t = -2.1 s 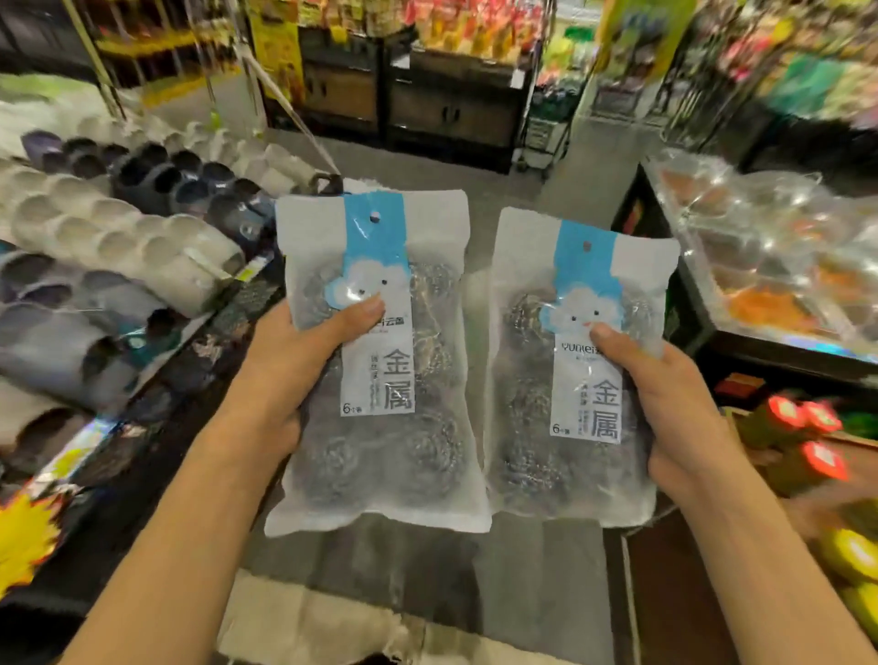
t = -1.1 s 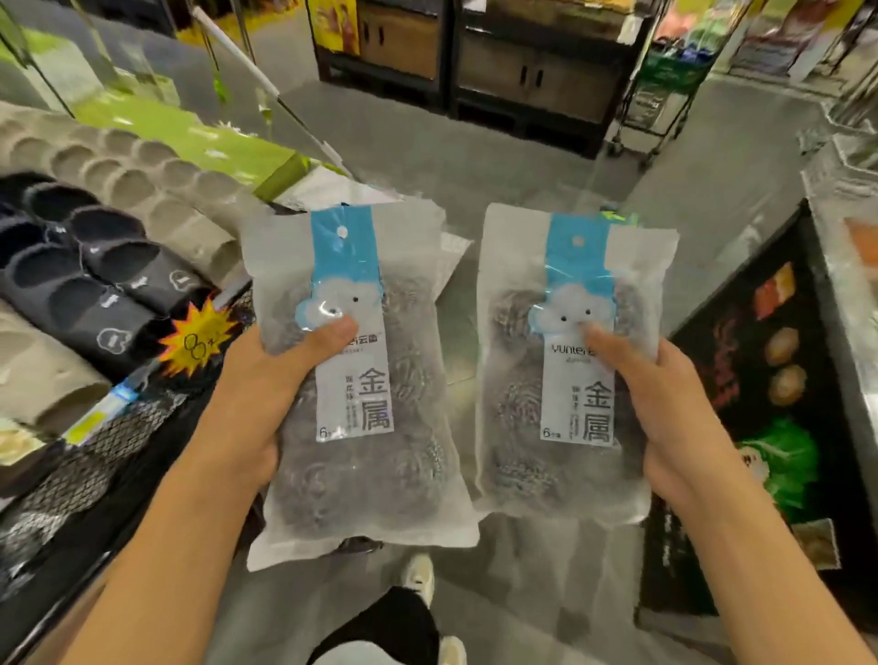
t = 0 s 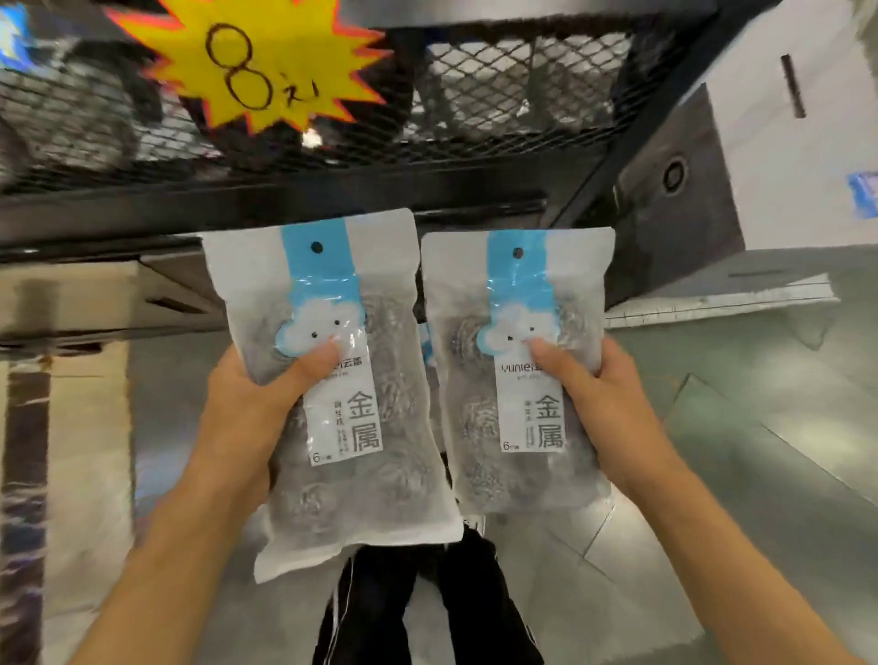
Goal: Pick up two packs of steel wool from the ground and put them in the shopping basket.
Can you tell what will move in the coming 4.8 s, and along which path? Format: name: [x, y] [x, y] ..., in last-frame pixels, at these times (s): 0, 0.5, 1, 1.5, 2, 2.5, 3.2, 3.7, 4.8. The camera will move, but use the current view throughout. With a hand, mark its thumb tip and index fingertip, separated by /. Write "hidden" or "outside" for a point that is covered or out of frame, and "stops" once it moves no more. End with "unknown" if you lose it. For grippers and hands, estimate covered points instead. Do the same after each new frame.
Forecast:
white and blue steel wool pack: [343, 394] [376, 401] [365, 401] [378, 399] [380, 412] [380, 412] hidden hidden hidden
white and blue steel wool pack: [521, 373] [470, 373] [460, 386] [461, 386] [461, 386] [461, 386] hidden hidden hidden
left hand: [335, 356]/[319, 323] [376, 385]/[367, 366] [366, 382]/[356, 367] [388, 382]/[340, 359] [373, 395]/[343, 346] unknown
right hand: [536, 343]/[531, 326] [467, 360]/[481, 346] [469, 363]/[475, 336] [446, 367]/[470, 318] [427, 368]/[451, 300] unknown

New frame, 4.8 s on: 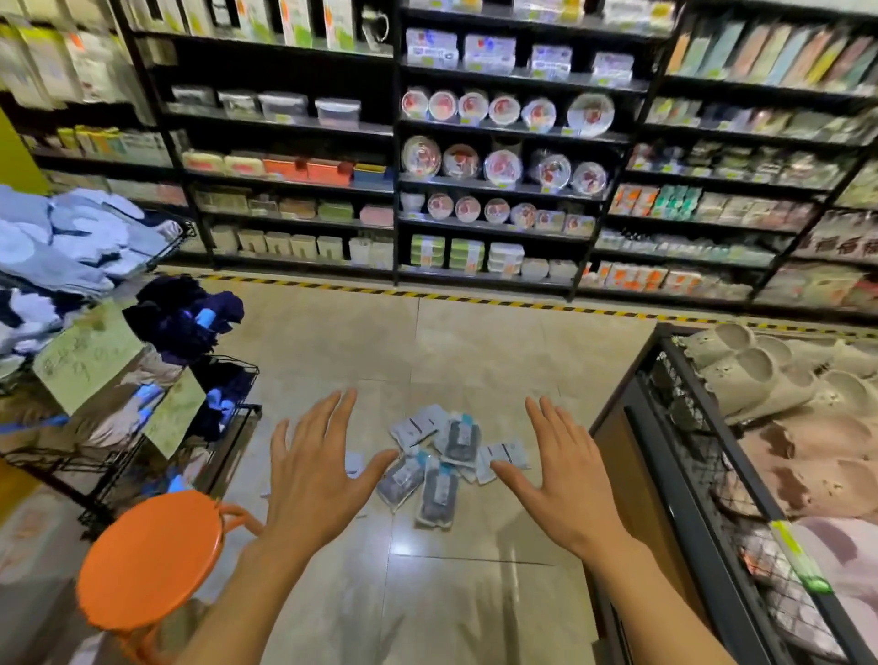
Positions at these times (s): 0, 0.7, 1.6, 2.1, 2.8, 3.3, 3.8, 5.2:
white and blue steel wool pack: [402, 479] [402, 479] [402, 479] [402, 479] [401, 477] [401, 478] [395, 412] [489, 231]
white and blue steel wool pack: [439, 495] [439, 495] [439, 495] [439, 495] [424, 485] [434, 475] [446, 426] [568, 281]
left hand: [388, 447]/[349, 394] [413, 305]/[390, 288] [402, 450]/[394, 430] [399, 461]/[390, 443] [406, 469]/[388, 460] [407, 478]/[399, 469] [399, 420]/[395, 412] [488, 237]/[490, 224]
right hand: [501, 458]/[531, 394] [472, 318]/[489, 305] [436, 456]/[450, 440] [443, 479]/[460, 484] [428, 482]/[430, 479] [439, 473]/[441, 469] [450, 424]/[454, 418] [584, 269]/[606, 268]

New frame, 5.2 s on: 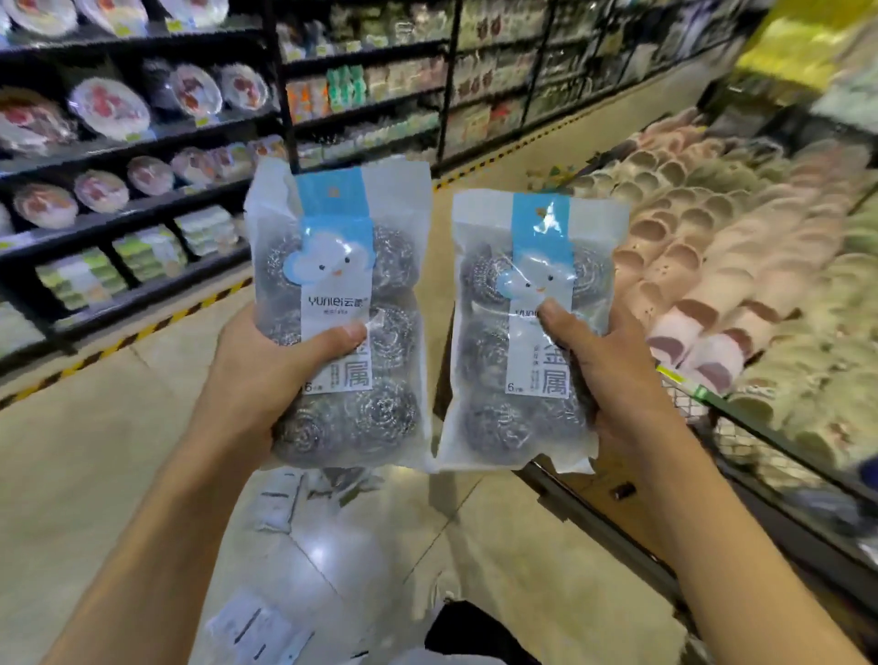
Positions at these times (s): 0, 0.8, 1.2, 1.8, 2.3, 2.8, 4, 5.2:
white and blue steel wool pack: [346, 315] outside hidden hidden hidden hidden outside outside
white and blue steel wool pack: [528, 332] hidden hidden hidden hidden hidden outside outside
left hand: [361, 332]/[342, 305] outside unknown

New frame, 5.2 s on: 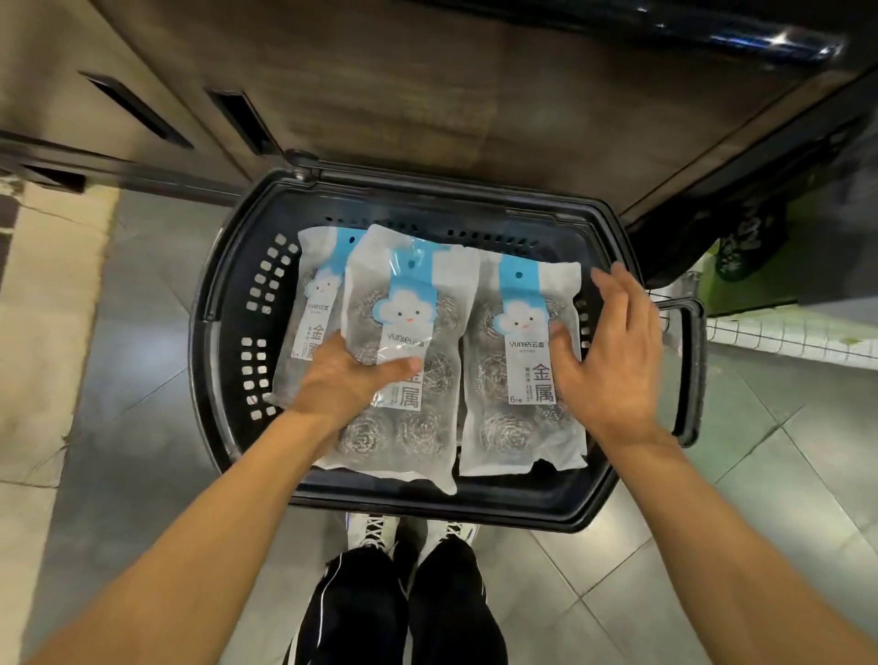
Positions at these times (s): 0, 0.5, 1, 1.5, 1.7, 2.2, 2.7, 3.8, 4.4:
left hand: [435, 360]/[380, 332] [447, 335]/[363, 276] unknown
right hand: [559, 319]/[598, 277] [533, 301]/[598, 219] unknown

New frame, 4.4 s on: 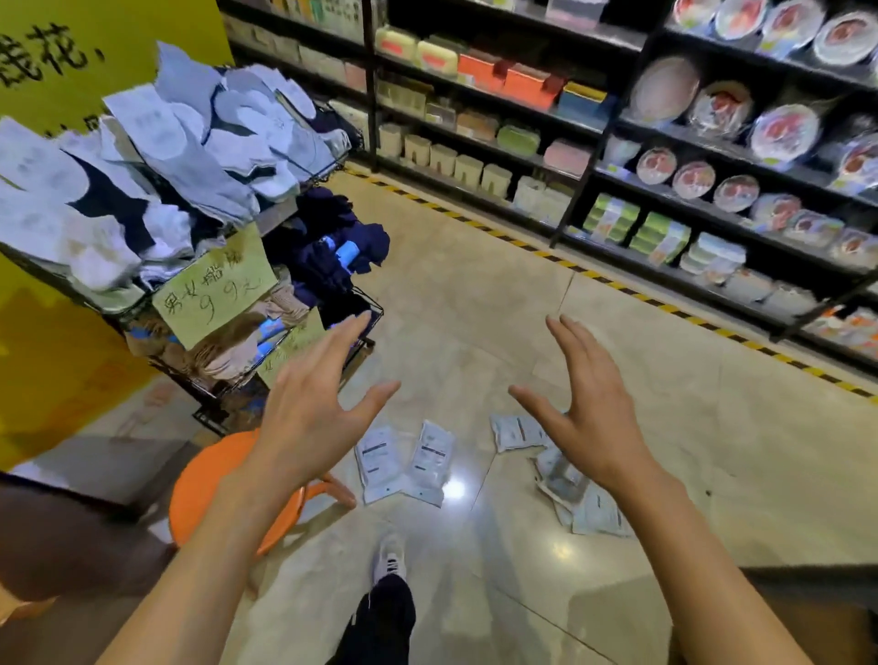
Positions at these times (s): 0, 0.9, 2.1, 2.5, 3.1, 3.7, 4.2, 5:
white and blue steel wool pack: [431, 462] [431, 462] [431, 462] [428, 455] [449, 421] [442, 427] [462, 417] [470, 429]
white and blue steel wool pack: [379, 462] [379, 462] [379, 462] [379, 462] [379, 462] [387, 463] [400, 431] [424, 425]
left hand: [395, 378]/[369, 311] [399, 414]/[389, 392] [393, 451]/[390, 430] [389, 452]/[387, 431] [356, 469]/[375, 445] [376, 470]/[393, 455] [392, 431]/[394, 417] [420, 417]/[418, 411]
right hand: [512, 386]/[547, 323] [444, 417]/[451, 391] [442, 478]/[420, 458] [434, 455]/[425, 453] [458, 411]/[445, 409] [449, 418]/[438, 415] [470, 410]/[463, 407] [476, 411]/[476, 412]

